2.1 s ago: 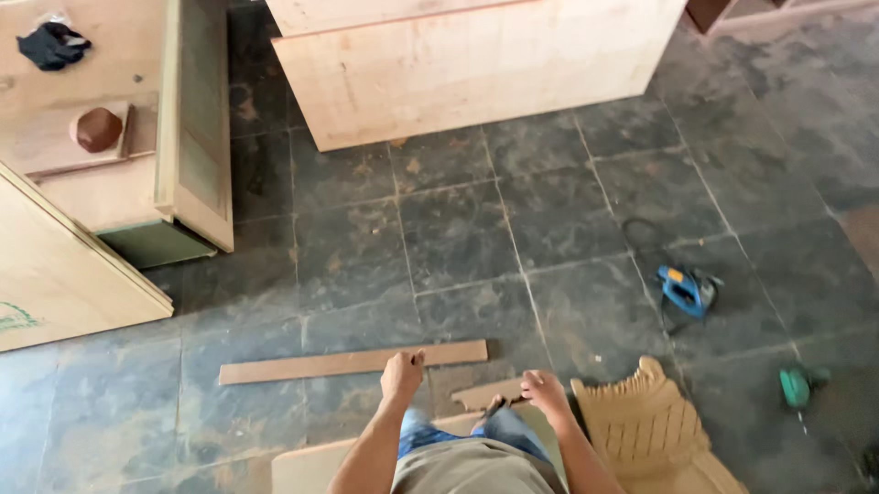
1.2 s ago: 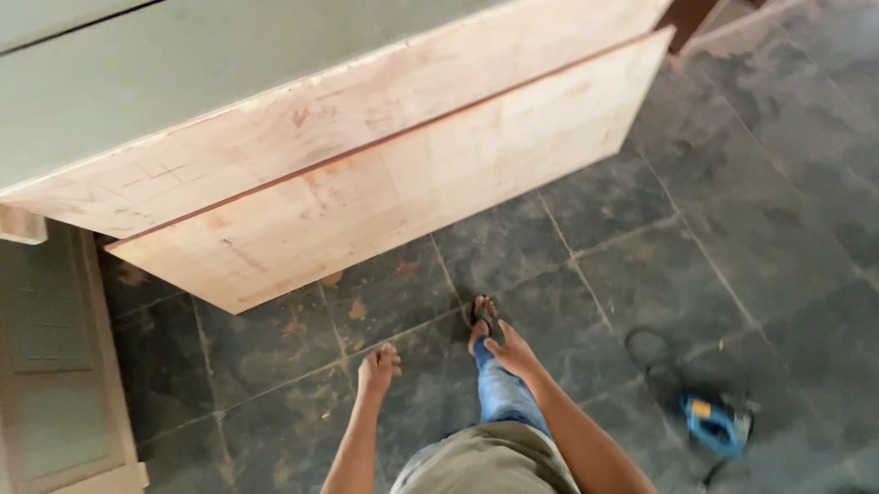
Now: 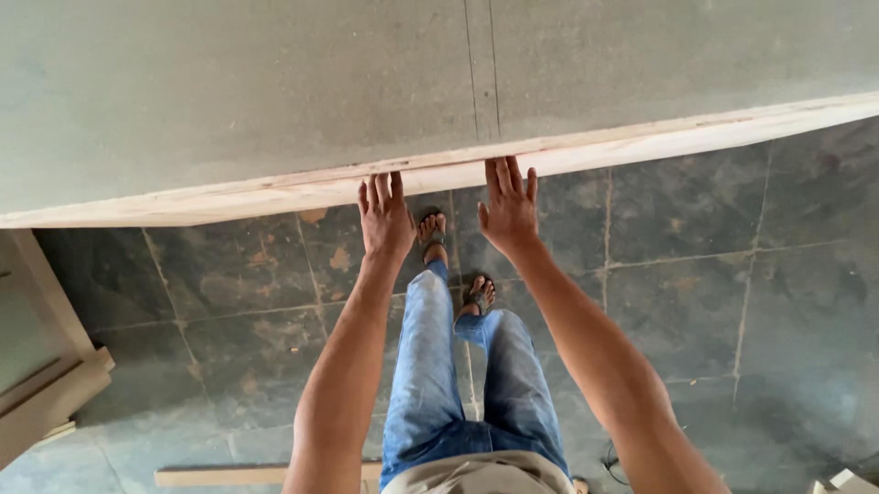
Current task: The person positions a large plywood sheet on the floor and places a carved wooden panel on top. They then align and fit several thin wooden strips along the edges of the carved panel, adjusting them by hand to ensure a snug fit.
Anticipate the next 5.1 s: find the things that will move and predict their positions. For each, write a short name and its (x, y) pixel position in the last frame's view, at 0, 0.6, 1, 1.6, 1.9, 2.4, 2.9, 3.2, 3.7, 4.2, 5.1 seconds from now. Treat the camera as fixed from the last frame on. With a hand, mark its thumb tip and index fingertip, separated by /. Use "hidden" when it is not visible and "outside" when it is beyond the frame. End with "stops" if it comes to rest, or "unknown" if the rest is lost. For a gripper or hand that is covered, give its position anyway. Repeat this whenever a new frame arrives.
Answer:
Blue Star plywood sheet: (446, 177) (436, 155) (426, 168) (424, 149) (414, 122) (458, 64) (516, 84) (523, 95) (568, 145) (602, 232) (664, 374)
left hand: (402, 206)/(393, 168) (355, 197)/(369, 198) (368, 213)/(366, 212) (354, 226)/(351, 225) (330, 204)/(334, 203) (362, 116)/(364, 115) (398, 83)/(398, 95) (406, 66)/(403, 81) (488, 97)/(481, 109) (560, 171)/(556, 181) (654, 331)/(641, 329)
right hand: (480, 207)/(491, 160) (541, 181)/(532, 182) (534, 179)/(521, 182) (494, 183)/(495, 183) (467, 158)/(470, 162) (493, 119)/(490, 123) (490, 116)/(485, 122) (503, 118)/(498, 123) (563, 161)/(558, 165) (603, 259)/(602, 270) (685, 441)/(679, 440)

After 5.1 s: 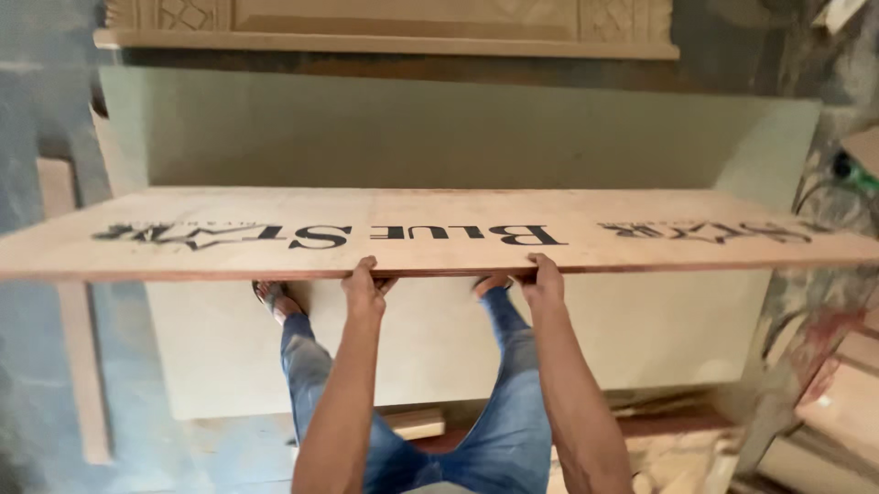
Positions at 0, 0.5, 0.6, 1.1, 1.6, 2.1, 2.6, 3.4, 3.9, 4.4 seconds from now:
Blue Star plywood sheet: (439, 226) (441, 202) (440, 186) (428, 210) (428, 210) (428, 210) (451, 206) (454, 160) (466, 176) (480, 178)
left hand: (372, 256)/(366, 253) (359, 249)/(368, 250) (372, 267)/(380, 262) (395, 460)/(404, 474) (427, 491)/outside (380, 321)/(384, 320) (385, 283)/(382, 287) (380, 267)/(375, 262) (400, 288)/(397, 276) (473, 262)/(480, 253)
right hand: (532, 249)/(527, 248) (536, 207)/(529, 208) (535, 212)/(527, 216) (573, 351)/(578, 355) (561, 459)/(591, 461) (492, 335)/(503, 330) (516, 282)/(509, 288) (518, 251)/(512, 261) (527, 255)/(524, 261) (487, 272)/(485, 258)

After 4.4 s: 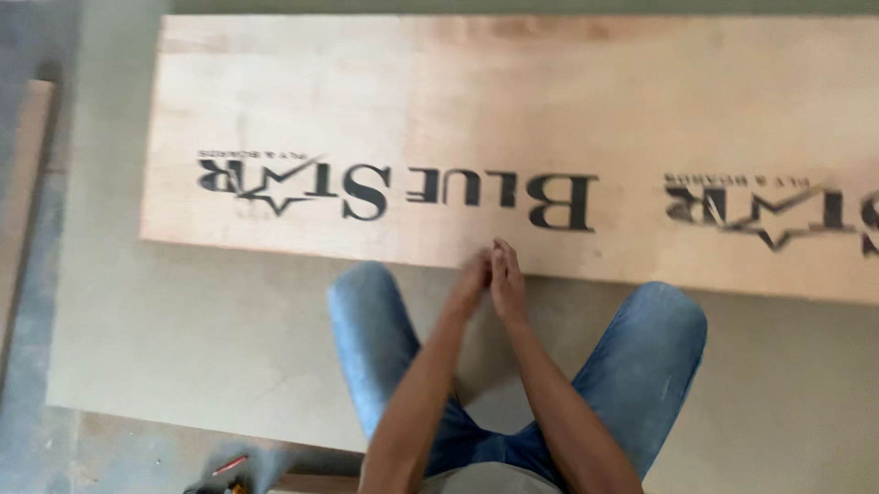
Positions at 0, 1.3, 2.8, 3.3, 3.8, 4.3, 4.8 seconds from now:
left hand: (481, 252)/(490, 245) (443, 23)/(421, 4) (448, 52)/(425, 53) (420, 50)/(400, 47) outside outside outside
right hand: (499, 253)/(496, 243) (547, 161)/(574, 146) outside outside outside outside outside

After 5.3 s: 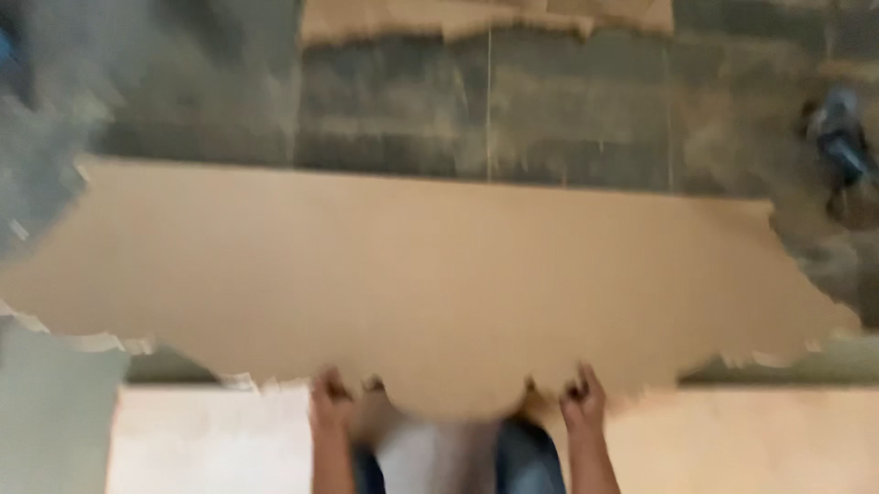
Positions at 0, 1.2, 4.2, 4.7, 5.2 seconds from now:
carved wooden headboard panel: (439, 281) (452, 228) (445, 391) (433, 312) (442, 336)
left hand: (328, 355)/(329, 355) (221, 231)/(216, 235) unknown
right hand: (566, 320)/(579, 303) (727, 223)/(713, 237) (654, 333)/(679, 300) (494, 406)/(503, 357) (496, 440)/(517, 368)

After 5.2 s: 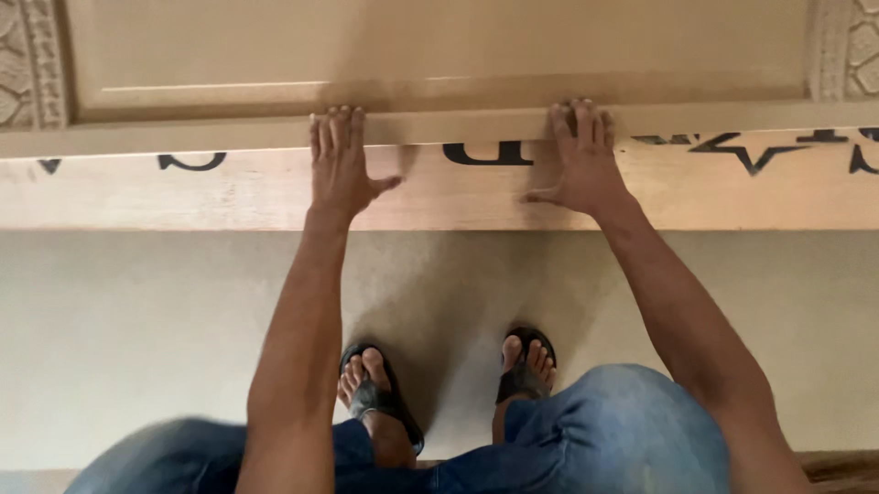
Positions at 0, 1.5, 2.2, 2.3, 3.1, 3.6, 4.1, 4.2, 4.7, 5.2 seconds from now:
carved wooden headboard panel: (446, 62) (455, 53) (454, 38) (453, 37) (465, 7) (447, 10) (436, 2) (434, 2) (437, 37) (437, 48)
left hand: (399, 184)/(356, 107) (396, 160)/(374, 120) (394, 162)/(375, 121) (395, 163)/(376, 123) (415, 160)/(401, 118) (433, 161)/(426, 119) (425, 157)/(418, 120) (425, 156)/(417, 119) (426, 164)/(421, 126) (428, 163)/(423, 127)
right hand: (527, 197)/(560, 99) (551, 155)/(561, 120) (558, 151)/(562, 118) (556, 151)/(561, 120) (557, 155)/(563, 110) (551, 152)/(550, 113) (544, 149)/(543, 112) (543, 150)/(542, 112) (551, 155)/(550, 128) (552, 151)/(549, 133)

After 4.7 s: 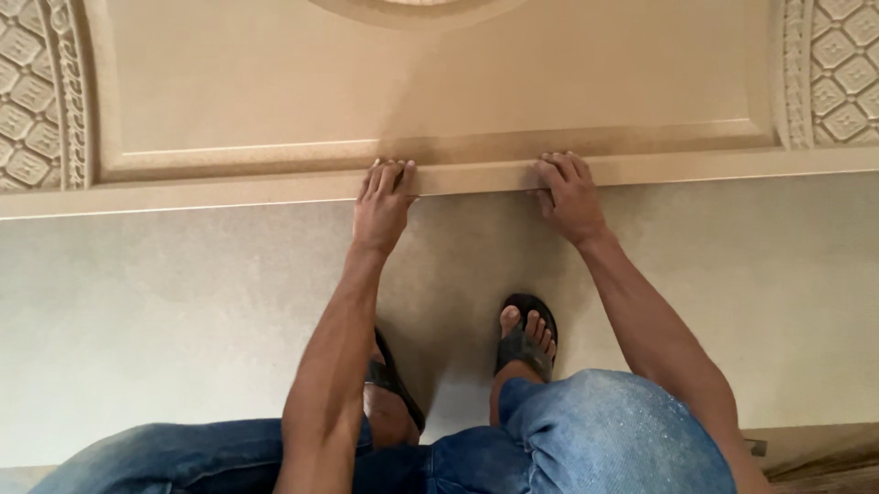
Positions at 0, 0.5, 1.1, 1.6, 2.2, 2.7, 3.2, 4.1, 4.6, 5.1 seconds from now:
carved wooden headboard panel: (429, 80) (429, 89) (431, 86) (425, 81) (416, 76) (426, 60) (304, 82) outside outside (17, 25)
left hand: (417, 198)/(412, 162) (419, 197)/(414, 163) (420, 193)/(411, 160) (419, 193)/(410, 159) (413, 199)/(403, 165) (410, 203)/(401, 167) (262, 197)/(222, 185) (8, 215)/(10, 214) outside outside
right hand: (539, 191)/(537, 166) (540, 188)/(537, 170) (541, 186)/(536, 168) (539, 183)/(535, 166) (533, 180)/(528, 168) (532, 176)/(527, 155) (377, 169)/(362, 138) outside outside (15, 117)/outside

